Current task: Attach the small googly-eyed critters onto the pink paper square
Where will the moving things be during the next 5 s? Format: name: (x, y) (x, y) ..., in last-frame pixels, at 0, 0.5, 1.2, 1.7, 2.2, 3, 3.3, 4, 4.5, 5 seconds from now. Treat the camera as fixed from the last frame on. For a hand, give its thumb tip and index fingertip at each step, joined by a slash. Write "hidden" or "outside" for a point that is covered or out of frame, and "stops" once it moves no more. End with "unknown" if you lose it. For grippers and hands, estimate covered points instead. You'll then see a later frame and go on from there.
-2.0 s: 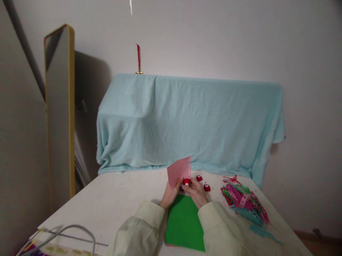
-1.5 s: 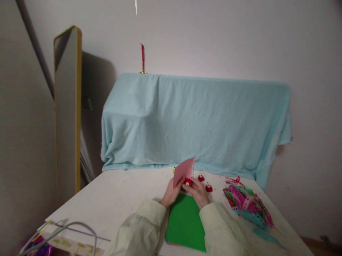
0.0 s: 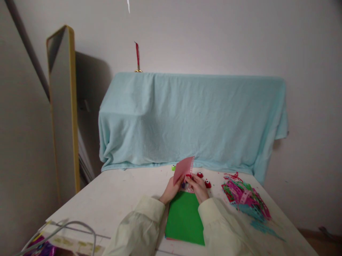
pink paper square: (183, 169) (182, 167) (182, 166) (182, 167) (181, 166) (178, 163) (177, 163) (180, 165) stops
red googly-eyed critter: (189, 177) (189, 177) (188, 175) (189, 175) (190, 175) (191, 176) (194, 180) stops

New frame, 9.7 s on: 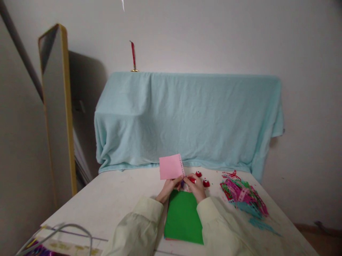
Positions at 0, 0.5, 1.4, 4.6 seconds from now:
left hand: (182, 175)/(180, 186) (182, 176)/(180, 187) (181, 177)/(181, 185) (177, 172)/(178, 176)

